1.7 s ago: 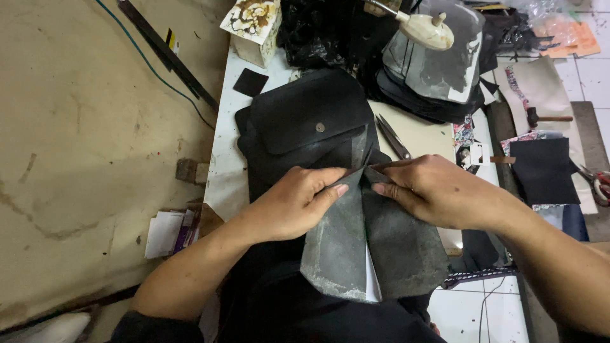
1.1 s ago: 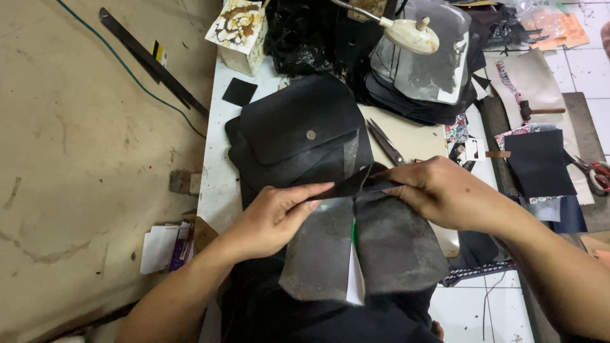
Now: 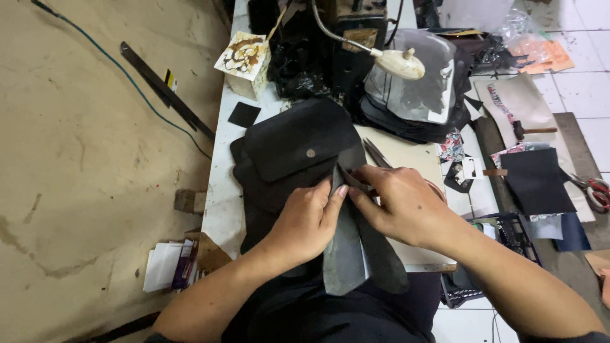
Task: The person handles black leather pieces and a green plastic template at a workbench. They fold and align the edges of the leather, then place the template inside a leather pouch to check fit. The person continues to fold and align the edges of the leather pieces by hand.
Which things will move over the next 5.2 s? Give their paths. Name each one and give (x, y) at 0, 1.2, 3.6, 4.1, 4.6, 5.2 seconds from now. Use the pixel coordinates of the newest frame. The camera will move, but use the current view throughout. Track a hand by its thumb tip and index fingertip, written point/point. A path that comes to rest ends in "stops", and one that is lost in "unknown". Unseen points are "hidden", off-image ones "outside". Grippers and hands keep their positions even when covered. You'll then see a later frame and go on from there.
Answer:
grey leather piece with green strip: (343, 243) (348, 219) hidden hidden (309, 206) (325, 215)
grey-backed leather flap: (379, 243) (410, 202) hidden (450, 260) (419, 206) (409, 206)
left hand: (344, 189)/(340, 196) (323, 200)/(287, 218) unknown
right hand: (358, 193)/(361, 192) (409, 167)/(418, 176) (369, 216)/(363, 221) (447, 244)/(433, 237) (399, 229)/(405, 225) (452, 182)/(444, 189)

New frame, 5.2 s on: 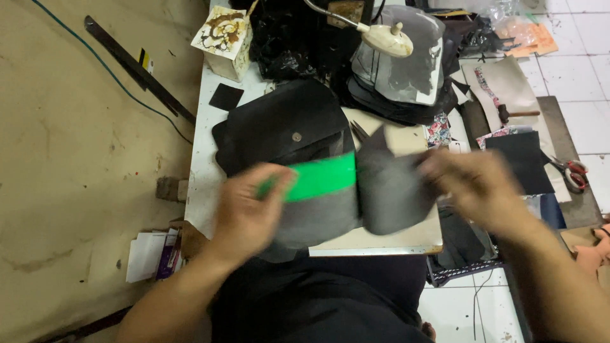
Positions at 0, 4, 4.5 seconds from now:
grey leather piece with green strip: (310, 200) (251, 192) (248, 228)
grey-backed leather flap: (396, 189) (400, 46) (404, 54)
left hand: (284, 171)/(286, 177) (225, 176)/(229, 177) (224, 196)/(221, 217)
right hand: (439, 164)/(431, 171) (436, 73)/(446, 51) (430, 90)/(444, 71)

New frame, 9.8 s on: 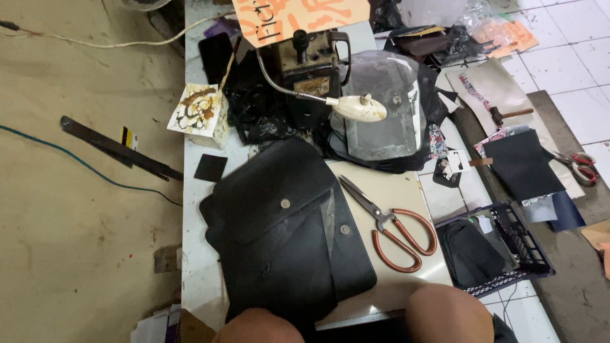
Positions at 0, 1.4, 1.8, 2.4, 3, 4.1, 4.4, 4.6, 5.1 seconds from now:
black leather flap with metal snap: (270, 189) (277, 158) (281, 154) (279, 160) (291, 145) (421, 57) (452, 60) (449, 72) (316, 105)
black leather piece with embossed logo: hidden hidden hidden hidden (292, 253) (284, 186) (279, 203) (287, 245) (287, 245)

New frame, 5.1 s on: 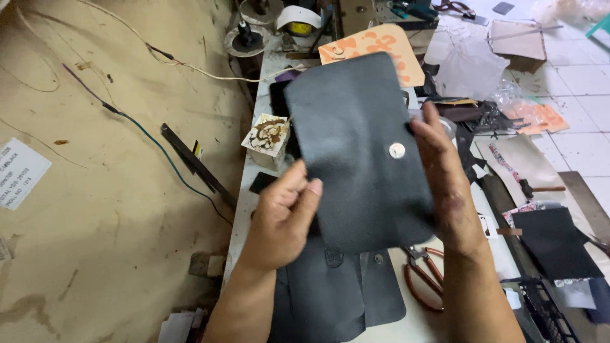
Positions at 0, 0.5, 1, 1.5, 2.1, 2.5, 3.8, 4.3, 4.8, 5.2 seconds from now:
black leather flap with metal snap: (360, 152) (363, 169) (356, 171) (360, 170) (358, 175) (365, 172) (358, 163) (358, 176) (357, 172) (357, 171)
left hand: (322, 186)/(322, 198) (352, 188)/(355, 160) (360, 185)/(357, 171) (365, 196)/(364, 157) (367, 188)/(367, 165) (358, 195)/(361, 178) (319, 193)/(321, 188) (354, 187)/(357, 182) stops
right hand: (455, 200)/(416, 125) (365, 176)/(367, 148) (363, 180)/(358, 175) (373, 170)/(367, 163) (368, 172)/(364, 169) (378, 183)/(369, 180) (365, 196)/(362, 184) (363, 191)/(358, 186) (363, 185)/(360, 184) (363, 184)/(360, 183)

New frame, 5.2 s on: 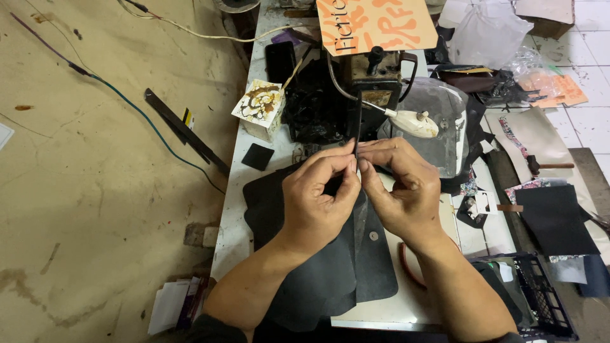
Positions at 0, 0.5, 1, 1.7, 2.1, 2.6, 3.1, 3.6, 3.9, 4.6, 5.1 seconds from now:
black leather flap with metal snap: (357, 145) (359, 146) (362, 149) (351, 155) (339, 160) (350, 167) (359, 161) (369, 145) (362, 146) (327, 168) (300, 167)
left hand: (355, 162)/(355, 157) (354, 162)/(357, 157) (357, 166)/(358, 163) (345, 150)/(338, 138) (290, 111)/(287, 103) (357, 150)/(344, 140) (351, 147)/(337, 132) (333, 144)/(326, 120) (338, 145)/(336, 127) (309, 156)/(299, 162) (299, 151)/(283, 157)
right hand: (363, 160)/(360, 158) (365, 161)/(363, 158) (364, 163)/(362, 163) (364, 160)/(357, 154) (370, 155)/(366, 152) (356, 164)/(355, 147) (371, 153)/(370, 140) (423, 129)/(409, 113) (408, 136)/(396, 116) (369, 154)/(379, 118) (341, 233)/(333, 210)

